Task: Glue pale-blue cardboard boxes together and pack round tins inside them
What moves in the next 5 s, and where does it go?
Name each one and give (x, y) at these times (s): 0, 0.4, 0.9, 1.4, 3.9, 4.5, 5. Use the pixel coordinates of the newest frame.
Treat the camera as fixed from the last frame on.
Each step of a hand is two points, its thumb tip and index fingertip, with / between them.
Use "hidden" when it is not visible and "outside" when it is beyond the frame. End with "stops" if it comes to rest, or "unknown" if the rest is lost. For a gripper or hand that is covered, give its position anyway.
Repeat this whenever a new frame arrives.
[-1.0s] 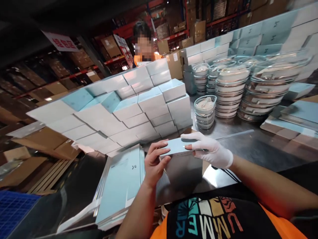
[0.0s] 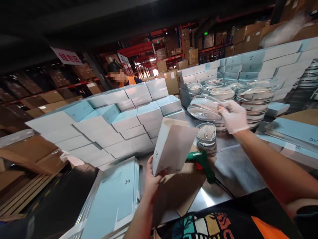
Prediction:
green hot glue gun: (201, 159) (201, 159) (201, 159) (201, 159) (199, 158) (196, 159) (194, 159)
pale-blue cardboard box: (167, 153) (187, 166) (175, 174) (175, 177) (173, 173) (177, 177) (173, 177)
round tin with clear lid: (205, 109) (185, 152) hidden hidden hidden hidden hidden
right hand: (216, 106)/(215, 110) (194, 156)/(191, 137) (181, 155)/(179, 153) (189, 160)/(188, 146) (199, 152)/(203, 161) (179, 169)/(178, 158) (182, 173)/(176, 169)

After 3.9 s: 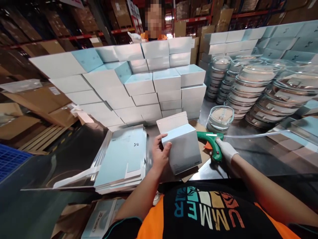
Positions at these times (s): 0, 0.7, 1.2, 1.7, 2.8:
pale-blue cardboard box: (182, 147) (185, 151) (182, 149) (193, 131) (95, 55)
pale-blue cardboard box: (122, 156) (122, 156) (122, 156) (122, 156) (128, 151)
left hand: (169, 142)/(165, 136) (176, 150)/(170, 141) (179, 150)/(180, 146) (176, 143)/(174, 137) (121, 148)/(109, 145)
right hand: (213, 134)/(214, 143) (195, 145)/(192, 135) (196, 149)/(191, 144) (203, 127)/(206, 119) (196, 156)/(192, 151)

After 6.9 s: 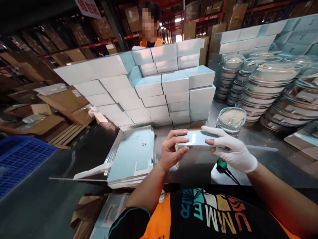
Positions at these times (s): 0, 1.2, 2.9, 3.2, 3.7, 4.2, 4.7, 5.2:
green hot glue gun: (222, 163) (222, 163) (222, 163) (222, 163) (214, 137) (204, 153) (219, 137) (214, 149)
pale-blue cardboard box: (195, 151) (243, 114) (203, 154) (201, 151) (185, 150) stops
left hand: (190, 149)/(188, 141) (225, 132)/(228, 130) (198, 164)/(195, 155) (193, 162)/(189, 147) (174, 145)/(172, 140) (186, 151)/(181, 143) (184, 150)/(178, 143) (176, 146)/(174, 140)
right hand: (212, 148)/(206, 143) (254, 124)/(251, 125) (223, 156)/(212, 147) (220, 137)/(218, 131) (225, 148)/(228, 141) (207, 158)/(212, 160) (216, 143)/(217, 147) (216, 138)/(218, 139)

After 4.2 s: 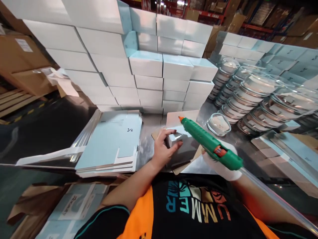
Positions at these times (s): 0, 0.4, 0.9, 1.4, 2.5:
green hot glue gun: (211, 144) (219, 131) (206, 142) hidden (203, 135)
pale-blue cardboard box: (181, 143) (183, 141) (183, 140) (184, 140) (191, 81)
left hand: (182, 141)/(175, 133) (179, 140)/(172, 132) (171, 135)/(168, 129) (175, 139)/(168, 129) (171, 87)/(165, 93)
right hand: (198, 149)/(203, 152) (206, 137)/(206, 141) (207, 133)/(206, 134) (191, 144)/(191, 132) (207, 135)/(207, 122)

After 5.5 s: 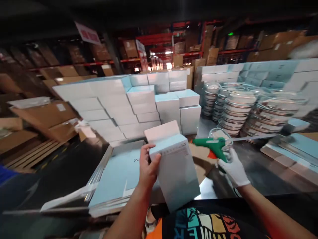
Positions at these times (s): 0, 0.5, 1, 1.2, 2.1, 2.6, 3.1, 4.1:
green hot glue gun: (212, 145) (202, 156) (215, 139) (210, 150) (214, 162) (214, 162) (214, 162) hidden
pale-blue cardboard box: (174, 169) (179, 164) (181, 165) (181, 166) (185, 162) (185, 136) (185, 141) (198, 162)
round tin with clear lid: (221, 137) (221, 137) (221, 137) (221, 137) (221, 137) (219, 138) (232, 123) hidden
left hand: (160, 151)/(155, 146) (177, 156)/(166, 148) (174, 156)/(164, 148) (168, 152)/(161, 147) (176, 159)/(176, 154) (165, 139)/(147, 116) (173, 163)/(162, 146) (192, 176)/(187, 163)
right hand: (216, 155)/(221, 145) (195, 158)/(199, 161) (205, 145)/(207, 147) (208, 149)/(206, 156) (201, 158)/(195, 154) (208, 139)/(208, 133) (251, 121)/(247, 120) (211, 158)/(203, 156)

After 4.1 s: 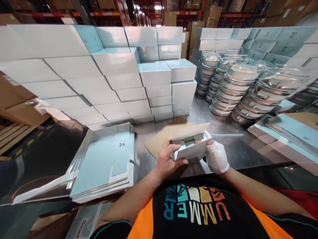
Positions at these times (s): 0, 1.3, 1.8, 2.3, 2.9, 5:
green hot glue gun: hidden hidden (191, 135) hidden hidden (184, 137)
pale-blue cardboard box: (191, 146) (171, 148) (171, 148) (169, 147) (174, 147) (92, 25)
pale-blue cardboard box: (105, 161) (105, 161) (105, 161) (105, 161) (105, 161) (112, 156)
left hand: (185, 160)/(179, 146) (162, 144)/(157, 137) (168, 147)/(161, 138) (160, 144)/(156, 136) (166, 148)/(160, 137) (96, 156)/(89, 161)

